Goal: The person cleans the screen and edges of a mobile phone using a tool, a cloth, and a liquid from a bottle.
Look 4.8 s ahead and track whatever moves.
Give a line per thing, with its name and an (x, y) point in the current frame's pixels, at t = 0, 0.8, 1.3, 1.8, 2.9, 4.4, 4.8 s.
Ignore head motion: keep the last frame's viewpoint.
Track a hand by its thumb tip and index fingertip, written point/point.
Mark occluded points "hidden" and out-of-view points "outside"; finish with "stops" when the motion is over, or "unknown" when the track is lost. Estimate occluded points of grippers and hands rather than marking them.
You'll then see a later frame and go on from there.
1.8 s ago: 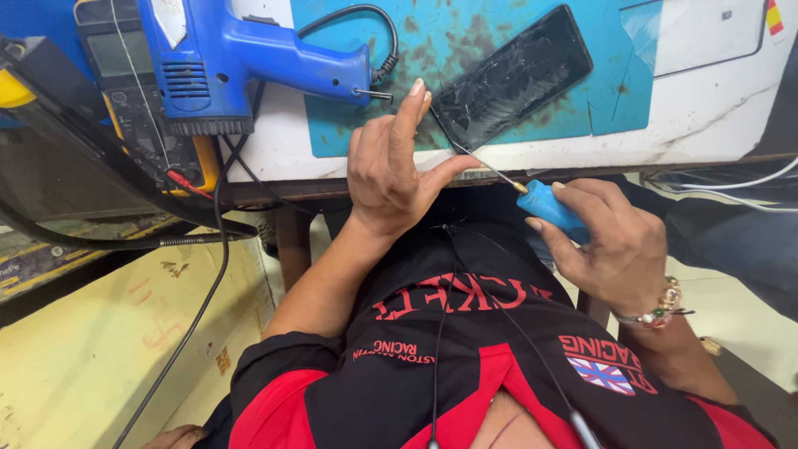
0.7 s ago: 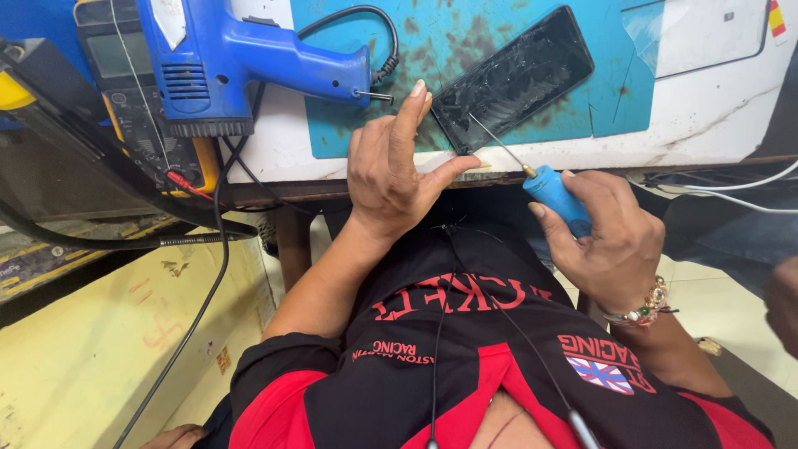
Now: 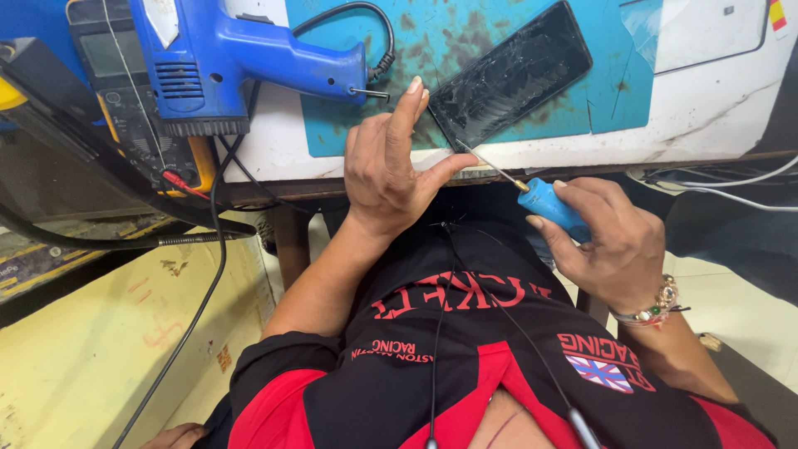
blue glue remover tool with metal tip: (544, 202) (560, 157) (557, 160) (561, 161) (570, 158) (561, 166) (559, 168)
right hand: (537, 219)/(560, 185) (544, 171)/(580, 153) (541, 176)/(576, 155) (544, 178)/(580, 157) (553, 175)/(589, 155) (545, 183)/(577, 155) (544, 184)/(575, 156)

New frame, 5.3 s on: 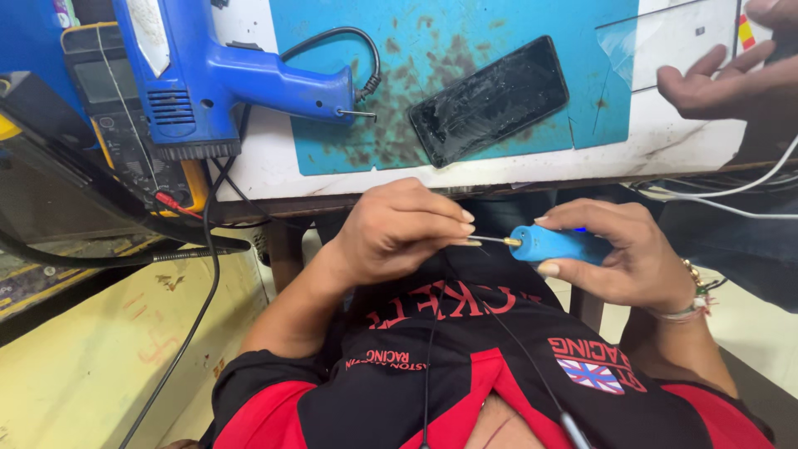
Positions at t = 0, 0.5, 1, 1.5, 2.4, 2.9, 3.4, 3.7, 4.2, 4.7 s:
blue glue remover tool with metal tip: (542, 244) (604, 153) (597, 157) (592, 159) (584, 164) (578, 173) (593, 193) (591, 193) (582, 197) (594, 198)
left hand: (456, 242)/(462, 231) (417, 219)/(392, 214) (462, 168)/(414, 86) (461, 168)/(415, 85) (465, 169)/(418, 87) (465, 169)/(418, 86) (459, 168)/(415, 94) (458, 166)/(413, 95) (459, 166)/(413, 92) (461, 165)/(409, 97)
right hand: (547, 270)/(546, 224) (586, 172)/(623, 154) (580, 169)/(618, 151) (576, 174)/(614, 154) (572, 182)/(606, 156) (563, 192)/(597, 170) (577, 205)/(617, 193) (574, 204)/(613, 190) (567, 208)/(603, 192) (577, 209)/(616, 195)

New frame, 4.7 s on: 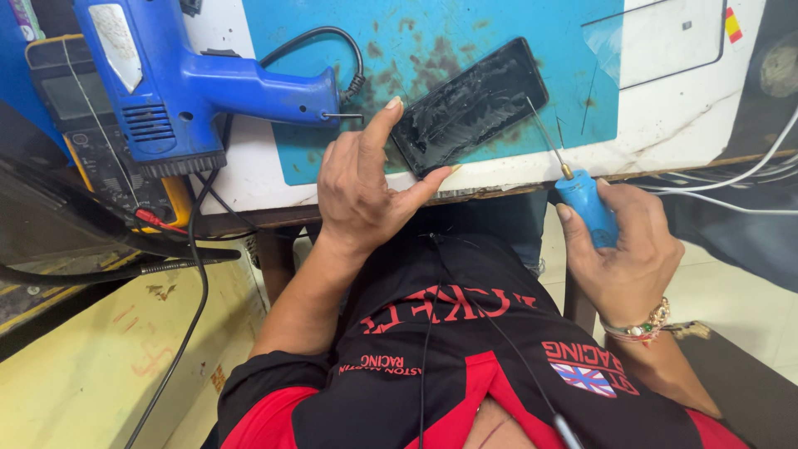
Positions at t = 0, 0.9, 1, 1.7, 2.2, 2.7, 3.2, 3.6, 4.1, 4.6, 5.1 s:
blue glue remover tool with metal tip: (581, 196) (574, 197) (573, 197) (567, 198) (561, 200) (556, 202) (550, 204) stops
right hand: (564, 208)/(602, 193) (559, 208)/(595, 192) (558, 209)/(594, 192) (553, 211)/(588, 194) (547, 215)/(580, 192) (544, 217)/(576, 194) (535, 218)/(568, 197) stops

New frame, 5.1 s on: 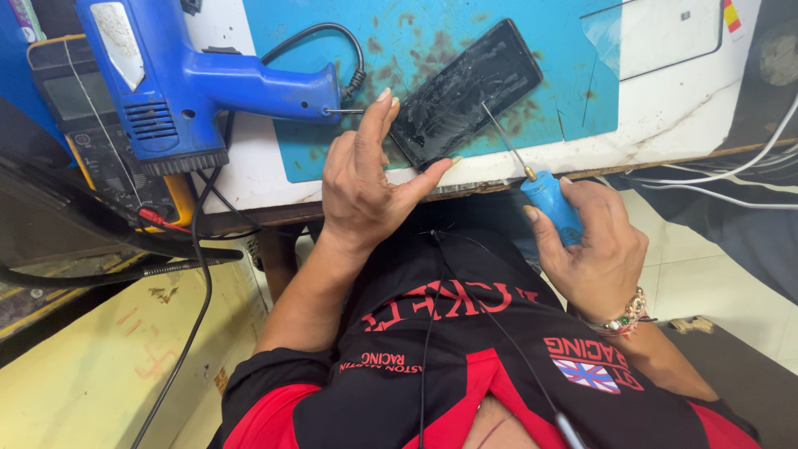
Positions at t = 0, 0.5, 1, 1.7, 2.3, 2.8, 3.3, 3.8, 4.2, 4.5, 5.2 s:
blue glue remover tool with metal tip: (546, 195) (540, 195) (540, 194) (534, 197) (528, 197) (526, 197) (523, 198) (522, 202) (520, 202) (518, 202) (516, 208)
right hand: (534, 210)/(567, 188) (527, 210)/(559, 188) (526, 209)/(558, 184) (522, 213)/(551, 187) (517, 214)/(546, 188) (515, 215)/(545, 186) (513, 215)/(542, 187) (510, 219)/(541, 189) (509, 219)/(540, 189) (508, 220)/(538, 192) (504, 225)/(532, 195)

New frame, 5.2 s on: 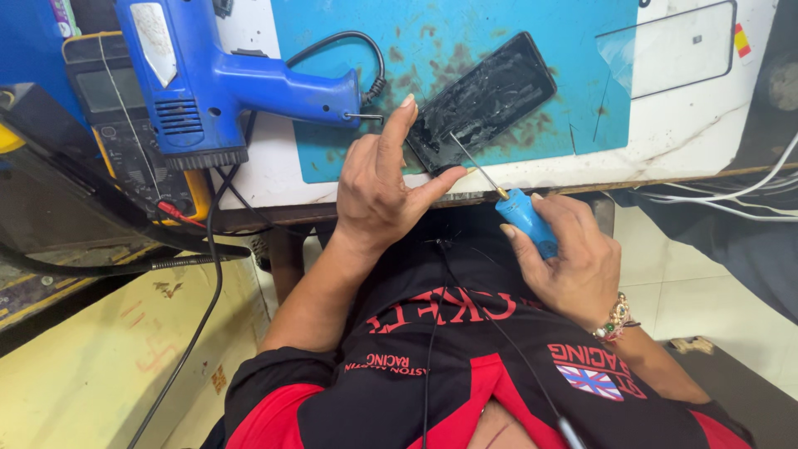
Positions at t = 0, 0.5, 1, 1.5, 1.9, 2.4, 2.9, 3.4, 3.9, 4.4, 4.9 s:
black phone screen: (480, 105) (481, 102) (479, 101) (485, 101) (478, 107) (478, 107) (482, 101) (492, 83) stops
blue glue remover tool with metal tip: (521, 213) (518, 211) (520, 211) (522, 218) (528, 270) (569, 243) (545, 207) (546, 194) (538, 199) (534, 203) (531, 205)
left hand: (462, 170)/(404, 101) (453, 179)/(406, 93) (454, 182)/(403, 94) (461, 178)/(417, 88) (451, 269)/(457, 258) (333, 244)/(337, 248) (442, 174)/(409, 105) (454, 158)/(411, 83) (457, 158)/(414, 84) stops
right hand: (509, 230)/(538, 202) (508, 230)/(537, 201) (510, 228)/(538, 201) (512, 233)/(539, 204) (534, 298)/(531, 256) (567, 264)/(571, 226) (532, 222)/(562, 196) (536, 209)/(565, 190) (529, 214)/(558, 190) (523, 218)/(553, 192) (520, 222)/(551, 194)

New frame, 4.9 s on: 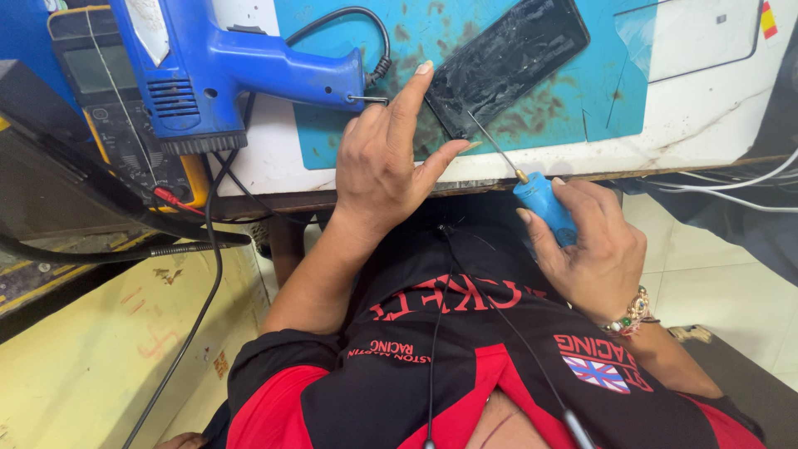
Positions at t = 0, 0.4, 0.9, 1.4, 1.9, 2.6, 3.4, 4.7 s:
blue glue remover tool with metal tip: (539, 197) (534, 198) (531, 199) (529, 200) (527, 200) (524, 199) (538, 241) (531, 171)
left hand: (466, 148)/(421, 66) (467, 147)/(422, 63) (468, 149)/(423, 66) (469, 152)/(425, 65) (466, 152)/(420, 63) (465, 156)/(424, 63) (376, 205)/(373, 203) (475, 150)/(416, 73)
right hand: (527, 214)/(560, 186) (523, 216)/(555, 187) (520, 217)/(551, 187) (518, 219)/(548, 190) (516, 219)/(545, 189) (513, 218)/(545, 188) (543, 267)/(544, 226) (518, 189)/(548, 160)

